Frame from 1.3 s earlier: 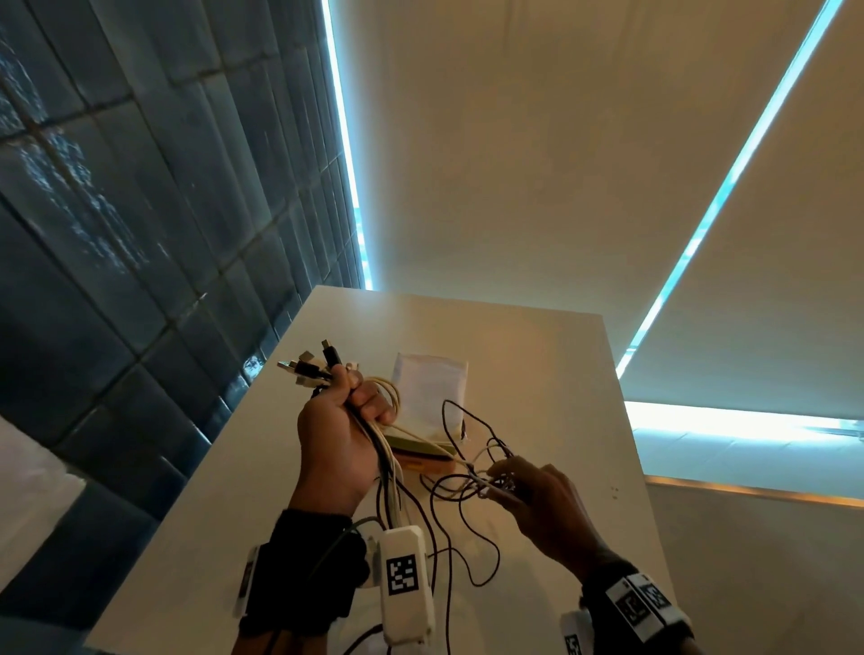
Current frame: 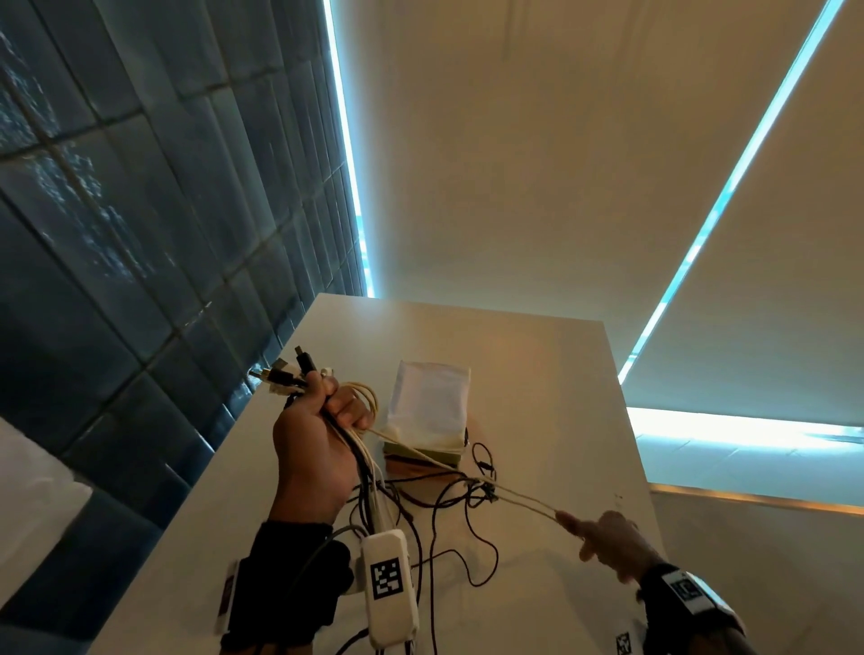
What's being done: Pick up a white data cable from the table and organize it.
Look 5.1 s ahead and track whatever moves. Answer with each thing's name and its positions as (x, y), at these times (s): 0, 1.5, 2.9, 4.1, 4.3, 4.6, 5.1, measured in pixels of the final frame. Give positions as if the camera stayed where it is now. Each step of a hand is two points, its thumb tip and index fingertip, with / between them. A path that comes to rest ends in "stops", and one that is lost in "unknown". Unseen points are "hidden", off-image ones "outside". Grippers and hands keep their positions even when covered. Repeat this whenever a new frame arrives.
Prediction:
bundle of black and white cables: (335, 419) (364, 414) (409, 423) (314, 396) (336, 422) (382, 427) (377, 420)
white data cable: (425, 456) (422, 444) (453, 438) (378, 460) (392, 472) (423, 418) (418, 428)
thin black data cable: (466, 497) (466, 497) (471, 524) (509, 535) (509, 535) (464, 511) (470, 530)
left hand: (315, 370)/(328, 391) (355, 359)/(369, 388) (413, 372)/(424, 404) (299, 331)/(306, 359) (333, 366)/(340, 387) (388, 386)/(398, 412) (370, 373)/(378, 386)
right hand: (559, 512)/(582, 557) (454, 468)/(457, 491) (445, 428)/(446, 453) (475, 495)/(495, 501) (484, 438)/(485, 469) (454, 397)/(445, 414) (446, 462)/(450, 485)

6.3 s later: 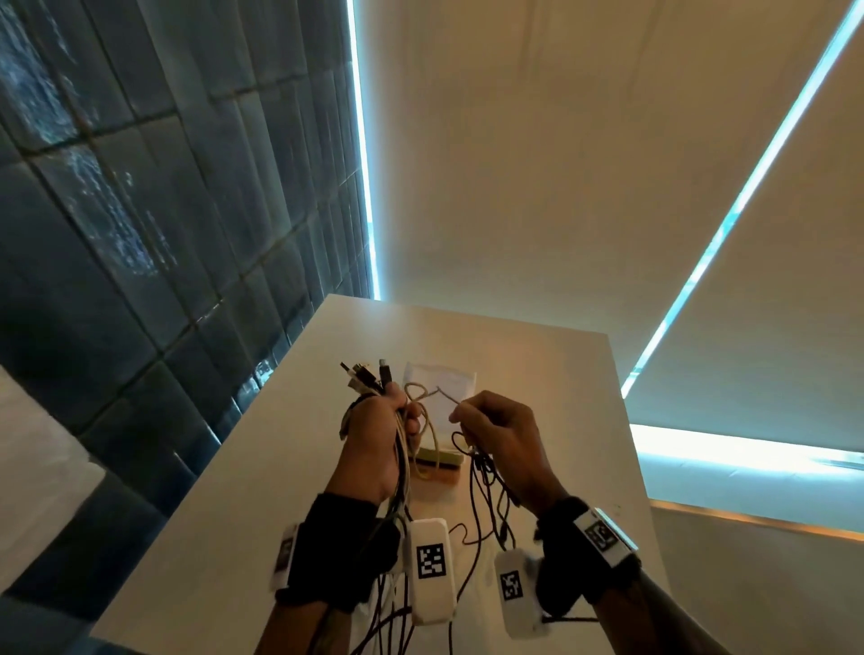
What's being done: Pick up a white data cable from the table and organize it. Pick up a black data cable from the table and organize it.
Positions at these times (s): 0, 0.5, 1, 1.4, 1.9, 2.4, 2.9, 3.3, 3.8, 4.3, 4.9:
bundle of black and white cables: (396, 429) (400, 417) (397, 417) (366, 419) (355, 405) (369, 396) (343, 398) (374, 413) (438, 440) (428, 448) (424, 443)
white data cable: (425, 425) (427, 407) (427, 405) (394, 407) (385, 405) (401, 384) (376, 394) (412, 474) (466, 454) (454, 448) (450, 431)
thin black data cable: (486, 493) (494, 522) (491, 536) (481, 530) (452, 544) (446, 540) (429, 549) (489, 504) (492, 480) (480, 495) (483, 489)
left hand: (397, 388)/(411, 405) (399, 373)/(407, 386) (400, 369)/(398, 391) (364, 369)/(366, 387) (343, 356)/(350, 367) (359, 344)/(369, 359) (330, 341)/(339, 362) (416, 373)/(395, 406) (487, 452)/(477, 448) (460, 459)/(458, 444) (455, 453)/(448, 428)
right hand: (461, 407)/(454, 421) (442, 445)/(447, 469) (446, 459)/(456, 495) (443, 469)/(449, 500) (477, 522)/(482, 517) (438, 513)/(443, 511) (420, 513)/(420, 506) (488, 467)/(492, 462) (495, 432)/(493, 418) (481, 428)/(504, 410) (468, 449)/(470, 451)

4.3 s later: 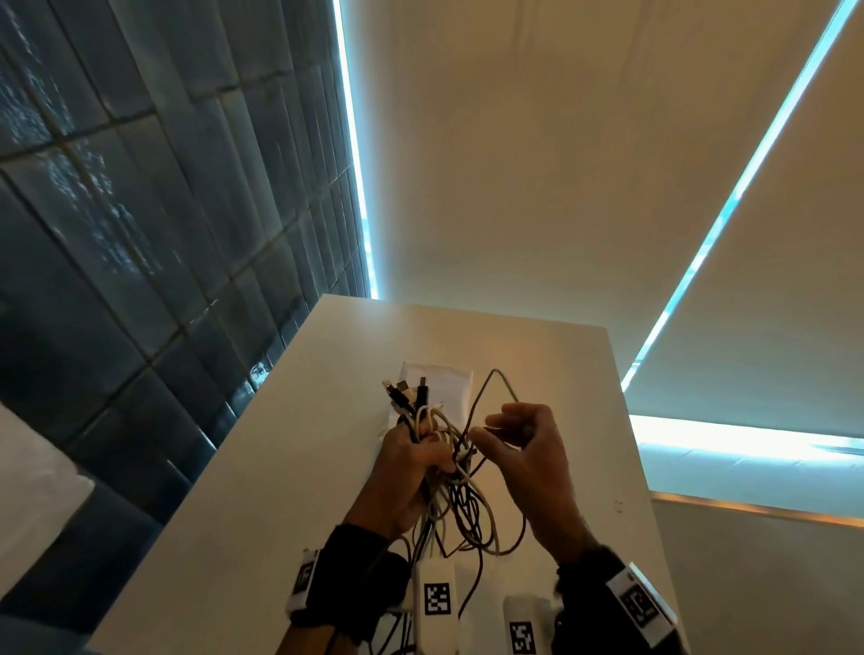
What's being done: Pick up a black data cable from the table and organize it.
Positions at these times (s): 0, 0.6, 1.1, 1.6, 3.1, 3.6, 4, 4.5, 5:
bundle of black and white cables: (421, 452) (416, 448) (414, 447) (426, 440) (370, 432) (370, 423) (364, 421) (348, 415) (329, 416)
white data cable: (448, 452) (443, 435) (434, 440) (454, 442) (409, 430) (408, 411) (403, 414) (390, 406) (375, 404)
thin black data cable: (475, 500) (478, 494) (480, 480) (492, 486) (480, 498) (472, 502) (470, 509) (472, 504) (476, 499)
left hand: (454, 463)/(452, 448) (449, 458)/(441, 432) (443, 447)/(429, 429) (478, 455)/(443, 434) (395, 398)/(386, 414) (401, 388)/(384, 398) (381, 384)/(374, 401) (348, 362)/(350, 395) (323, 364)/(329, 393)
right hand: (475, 432)/(499, 412) (462, 453)/(464, 455) (467, 450)/(460, 453) (469, 445)/(476, 470) (491, 490)/(473, 469) (480, 475)/(469, 436) (435, 459)/(439, 475) (462, 463)/(462, 477) (505, 465)/(489, 463)

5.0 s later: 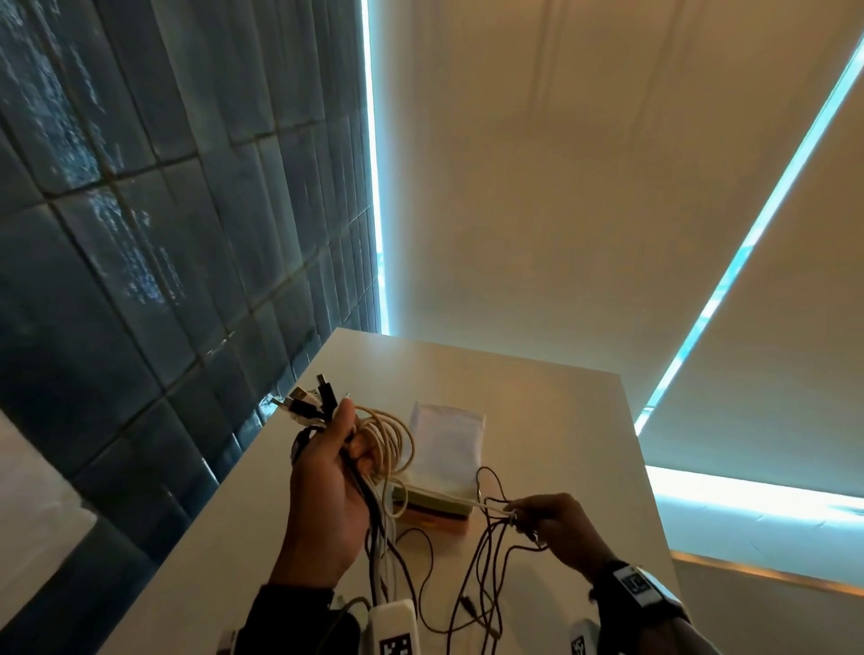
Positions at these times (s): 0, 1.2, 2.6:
bundle of black and white cables: (348, 462) (318, 435) (295, 443)
white data cable: (390, 448) (360, 422) (337, 425)
thin black data cable: (489, 554) (482, 565) (494, 590)
left hand: (346, 407)/(350, 437) (309, 378)/(316, 404) (281, 380)/(289, 401)
right hand: (520, 517)/(503, 515) (444, 502)/(452, 519) (498, 596)/(501, 533)

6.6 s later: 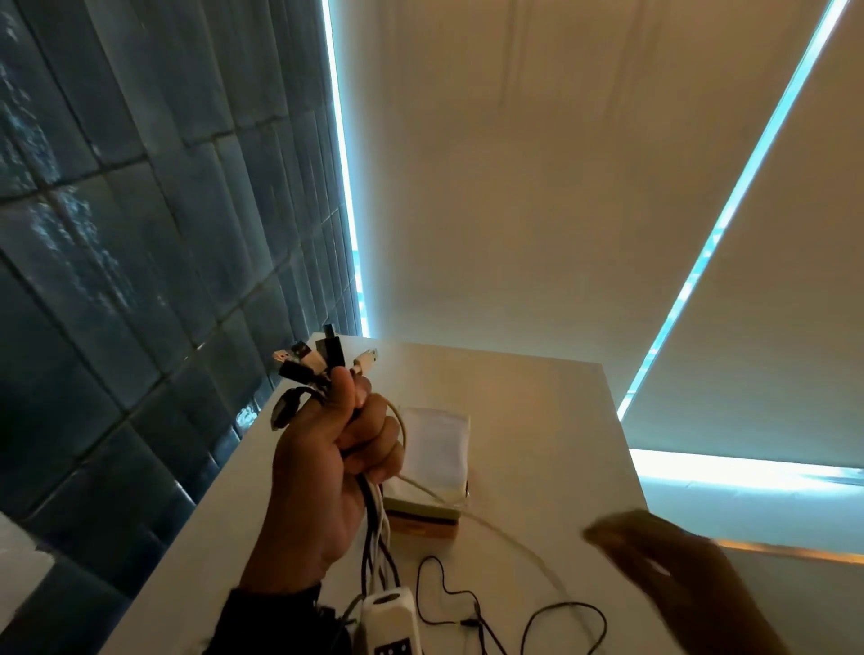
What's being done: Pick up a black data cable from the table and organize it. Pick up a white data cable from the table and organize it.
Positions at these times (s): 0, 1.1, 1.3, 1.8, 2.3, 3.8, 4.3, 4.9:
bundle of black and white cables: hidden (460, 425) (345, 409) (274, 396) (288, 416) (309, 463) (226, 454) (223, 470)
white data cable: hidden (480, 500) (419, 462) (364, 458) (370, 497) (402, 560) (398, 563) (358, 572)
thin black data cable: (479, 619) (479, 619) (479, 619) (479, 619) (513, 567) outside (456, 487) (446, 534)

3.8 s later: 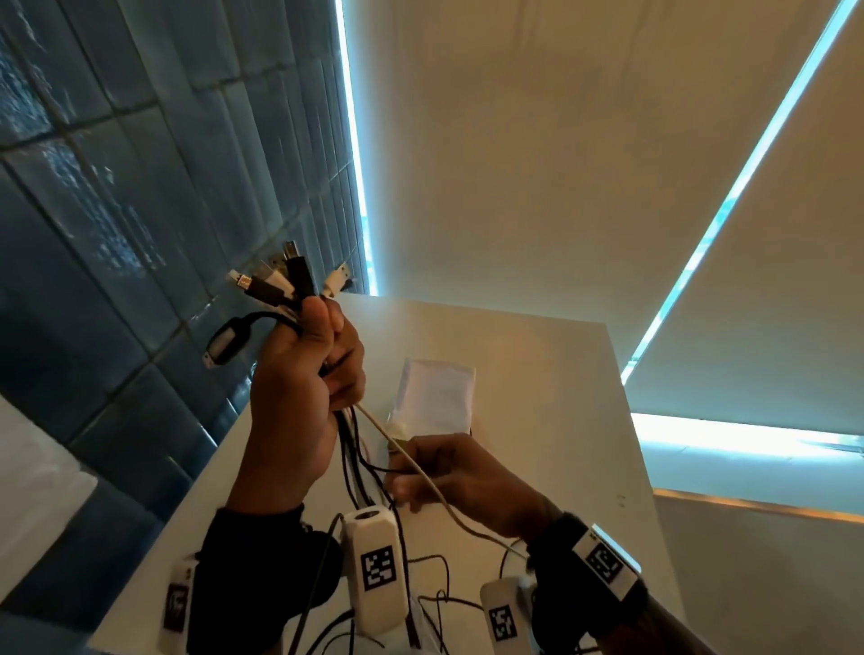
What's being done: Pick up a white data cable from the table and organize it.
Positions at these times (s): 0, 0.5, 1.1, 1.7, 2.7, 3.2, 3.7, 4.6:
bundle of black and white cables: (328, 378) (254, 365) (251, 383) (326, 381) (227, 347) (253, 348) (284, 350) (424, 400)
white data cable: (412, 462) (407, 465) (372, 473) (420, 444) (385, 440) (385, 443) (386, 446) (458, 473)
thin black data cable: (425, 560) (461, 405) (449, 443) (442, 476) (448, 410) (478, 502) (403, 479) (510, 454)
left hand: (318, 298)/(339, 333) (247, 273)/(279, 277) (255, 297)/(259, 335) (308, 312)/(337, 330) (196, 259)/(199, 289) unknown
right hand: (394, 481)/(388, 481) (471, 392)/(474, 416) (469, 439)/(471, 465) (411, 388)/(406, 405) (553, 448)/(555, 472) outside (396, 576)/(427, 566) (489, 356)/(473, 365)

